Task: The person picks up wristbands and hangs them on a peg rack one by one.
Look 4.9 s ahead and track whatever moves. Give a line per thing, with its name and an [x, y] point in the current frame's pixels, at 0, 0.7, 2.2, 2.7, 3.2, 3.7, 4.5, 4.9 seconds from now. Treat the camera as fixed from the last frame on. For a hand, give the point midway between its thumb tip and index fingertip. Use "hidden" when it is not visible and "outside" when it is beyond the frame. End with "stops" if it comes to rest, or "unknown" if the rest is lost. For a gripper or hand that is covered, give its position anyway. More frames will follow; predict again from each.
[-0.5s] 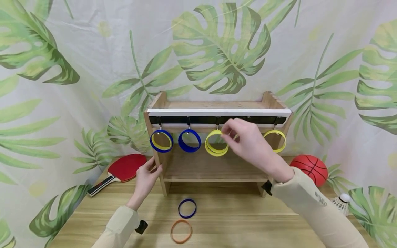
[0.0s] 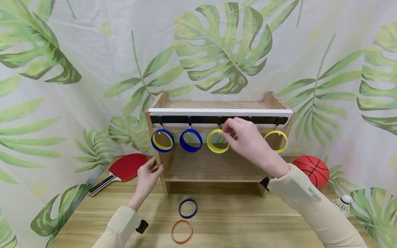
blue wristband: [188, 208] [188, 208] [207, 199] [238, 155] [248, 141] stops
right hand: [216, 134] [191, 202] [203, 188] [238, 147] [245, 131] [234, 152] [187, 221] [183, 221]

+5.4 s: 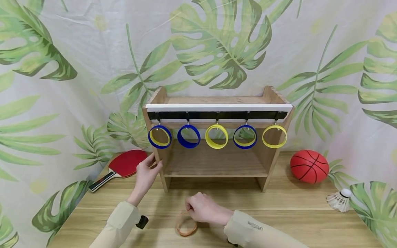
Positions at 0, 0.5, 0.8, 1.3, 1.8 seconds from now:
orange wristband: [187, 225] [216, 202] [243, 175] [275, 137] [275, 136]
right hand: [185, 209] [210, 190] [239, 165] [272, 130] [272, 128]

